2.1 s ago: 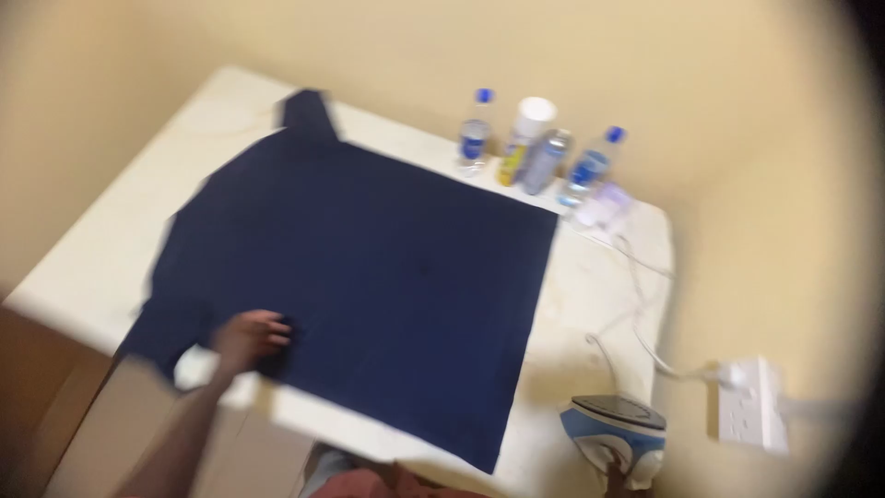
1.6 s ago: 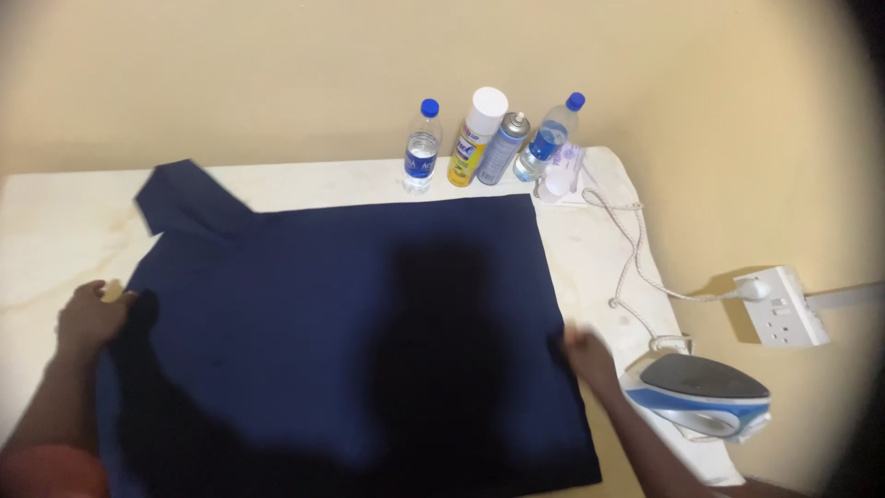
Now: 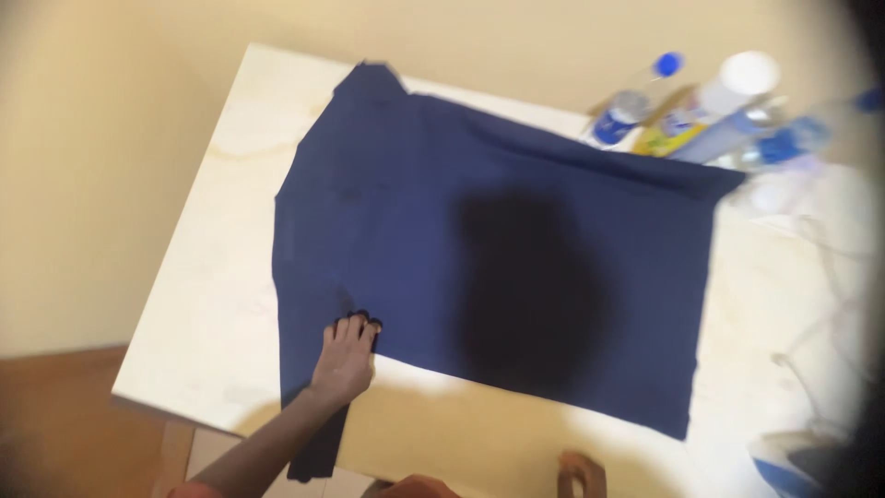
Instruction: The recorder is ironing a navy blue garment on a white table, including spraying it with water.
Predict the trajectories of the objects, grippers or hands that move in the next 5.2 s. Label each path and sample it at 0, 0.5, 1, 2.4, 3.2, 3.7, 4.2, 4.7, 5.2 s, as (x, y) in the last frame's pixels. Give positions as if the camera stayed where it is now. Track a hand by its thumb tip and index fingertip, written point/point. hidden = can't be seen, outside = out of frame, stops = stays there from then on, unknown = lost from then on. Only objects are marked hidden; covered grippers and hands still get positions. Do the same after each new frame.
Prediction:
navy blue shirt: (477, 249) (449, 253) (457, 257) (458, 277) (429, 256) (432, 244) (416, 254) (424, 239) (421, 235)
blue and white corded iron: (809, 468) (809, 468) (809, 468) (789, 486) (377, 438) (368, 450) (389, 435) (379, 409) (371, 416)
left hand: (371, 355)/(379, 323) (381, 297)/(376, 295) (357, 455)/(334, 433) (377, 455)/(369, 440) (378, 325)/(386, 318) (400, 309)/(417, 285) (387, 341)/(413, 315) (383, 326)/(398, 301) (387, 311)/(389, 299)
right hand: (579, 477)/(583, 474) outside outside (795, 497)/(797, 493) (358, 414)/(394, 419) (343, 421)/(378, 422) (379, 397)/(410, 420) (361, 380)/(399, 395) (347, 390)/(382, 396)

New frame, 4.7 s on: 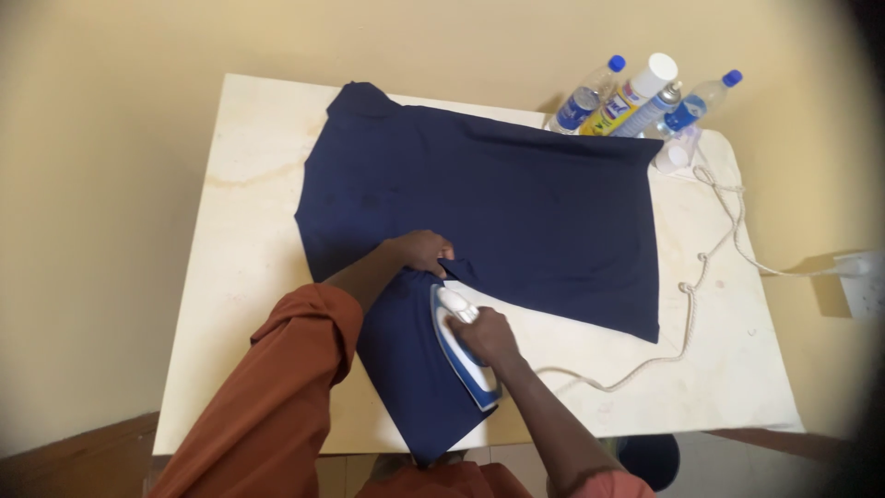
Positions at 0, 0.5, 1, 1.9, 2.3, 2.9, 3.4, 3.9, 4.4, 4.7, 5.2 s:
navy blue shirt: (473, 205) (469, 202) (470, 208) (462, 199) (465, 199) (464, 208) (481, 205) (471, 206) (472, 210) (457, 205) (445, 193)
blue and white corded iron: (463, 346) (456, 354) (457, 352) (410, 334) (427, 317) (440, 338) (398, 311) (398, 314) (368, 341) (382, 335) (365, 332)
left hand: (442, 284)/(447, 265) (441, 273)/(438, 264) (340, 248)/(316, 230) (333, 238)/(339, 224) (341, 254)/(351, 238) (336, 258)/(340, 239) (321, 242)/(326, 217) (330, 256)/(330, 235) (347, 265)/(353, 240) (341, 275)/(339, 254) (331, 273)/(323, 266)
right hand: (449, 322)/(475, 334) (436, 334)/(458, 339) (437, 351)/(459, 334) (388, 340)/(407, 323) (405, 313)/(423, 300) (418, 324)/(449, 326) (365, 291)/(390, 283) (375, 300)/(401, 299) (345, 324)/(374, 329) (358, 317)/(388, 323) (345, 317)/(372, 321)

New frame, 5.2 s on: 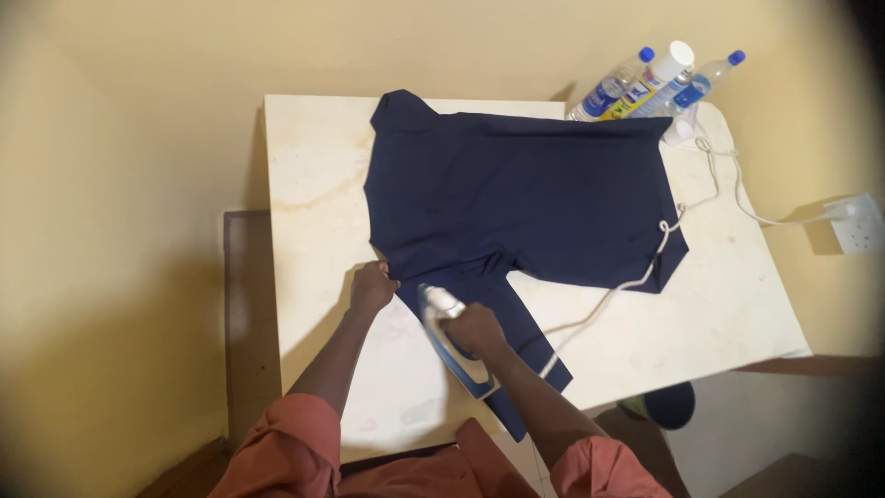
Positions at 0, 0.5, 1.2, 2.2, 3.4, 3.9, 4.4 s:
blue and white corded iron: (455, 339) (448, 342) (461, 339) (491, 340) (450, 343) (509, 461) (465, 363)
left hand: (400, 286)/(390, 280) (397, 280)/(391, 275) (389, 278)/(385, 275) (409, 294)/(396, 283) (413, 285)/(401, 287) (400, 255)/(382, 255) (392, 242)/(375, 232)
right hand: (437, 328)/(456, 328) (433, 332)/(454, 330) (442, 322)/(464, 325) (476, 318)/(495, 330) (435, 334)/(455, 331) (489, 454)/(510, 447) (446, 336)/(468, 352)

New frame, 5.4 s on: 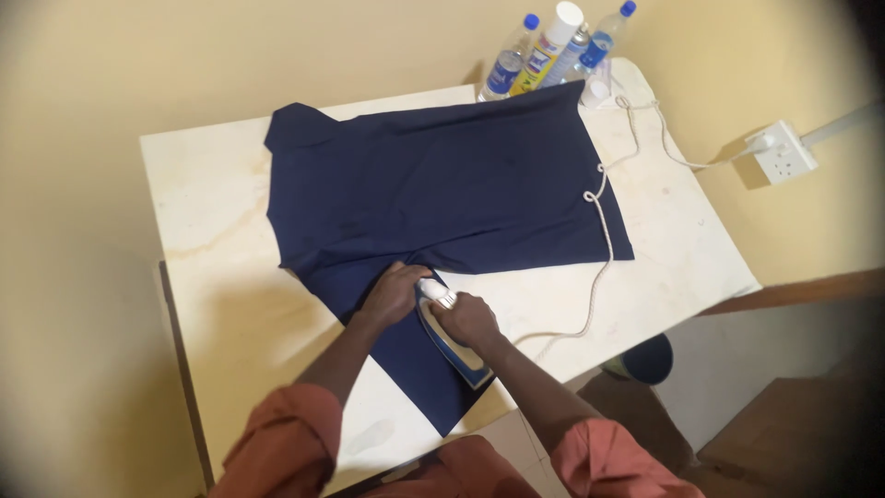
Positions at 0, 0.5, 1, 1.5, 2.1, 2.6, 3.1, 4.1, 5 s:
navy blue shirt: (431, 196) (433, 196) (435, 196) (455, 197) (439, 191) (439, 200) (441, 203) (431, 196) (431, 196)
blue and white corded iron: (452, 329) (457, 329) (477, 341) (435, 336) (437, 363) (475, 361) (460, 397) (473, 372) (459, 384)
left hand: (405, 285)/(427, 270) (422, 284)/(436, 275) (398, 394)/(394, 387) (419, 390)/(410, 393) (422, 391)/(425, 393) (432, 404)/(438, 419) (427, 425)/(431, 432) (386, 315)/(357, 286) (423, 316)/(419, 278)
right hand: (430, 309)/(455, 316) (434, 309)/(457, 313) (458, 334)/(476, 322) (405, 355)/(415, 327) (410, 372)/(437, 353) (455, 358)/(461, 354) (433, 387)/(443, 383) (458, 349)/(479, 352) (448, 360)/(472, 370)

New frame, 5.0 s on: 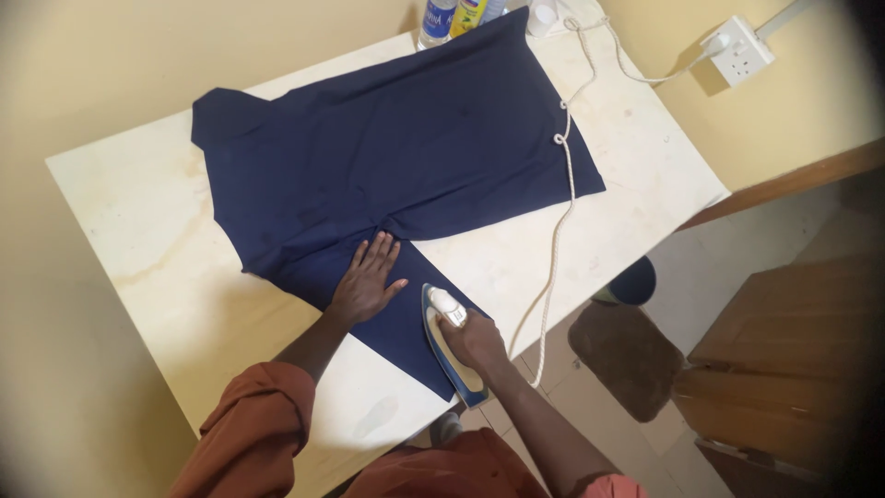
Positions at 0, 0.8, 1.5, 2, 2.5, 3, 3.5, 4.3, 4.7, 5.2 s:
blue and white corded iron: (454, 342) (477, 355) (452, 384) (476, 409) (460, 407) (471, 391) (468, 394) (490, 360) (476, 336) (473, 335)
left hand: (406, 281)/(395, 242) (373, 340)/(357, 322) (333, 285)/(330, 283) (312, 269)/(308, 271) (352, 316)/(318, 299) (416, 380)/(418, 392) (406, 371)/(399, 358) (406, 379)/(402, 385) (412, 380)/(415, 392) (411, 386)/(413, 393)
right hand: (439, 320)/(464, 325) (461, 347)/(480, 351) (435, 380)/(457, 376) (455, 403)/(476, 408) (443, 392)/(464, 403) (450, 383)/(475, 388) (447, 393)/(475, 384) (474, 354)/(492, 353) (452, 331)/(466, 316) (452, 336)/(478, 323)

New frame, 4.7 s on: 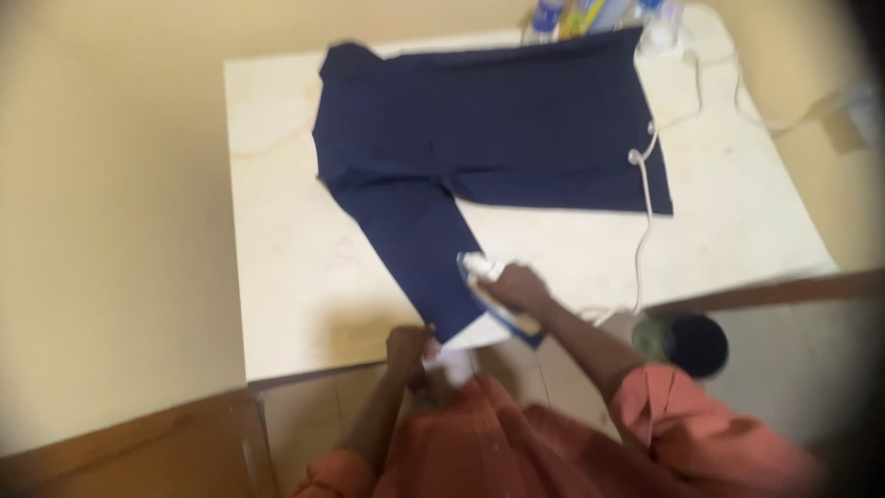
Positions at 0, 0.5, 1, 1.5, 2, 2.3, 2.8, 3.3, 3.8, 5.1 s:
blue and white corded iron: (499, 297) (496, 293) (533, 283) (456, 310) (460, 323) (453, 321) (496, 312) (525, 297) (447, 284) (481, 264)
left hand: (432, 326)/(431, 339) (428, 328)/(429, 336) (416, 318)/(416, 327) (439, 320)/(443, 329) (444, 341)/(443, 350) (429, 309)/(413, 294) (449, 324)/(421, 292) (452, 331)/(422, 301) (342, 238)/(335, 231) (419, 264)/(390, 231)
right hand: (477, 283)/(497, 278) (475, 285)/(505, 286) (514, 272)/(538, 278) (435, 294)/(462, 298) (440, 306)/(464, 321) (430, 302)/(453, 315) (480, 291)/(501, 310) (504, 272)/(529, 289) (434, 263)/(454, 278) (466, 240)/(489, 264)

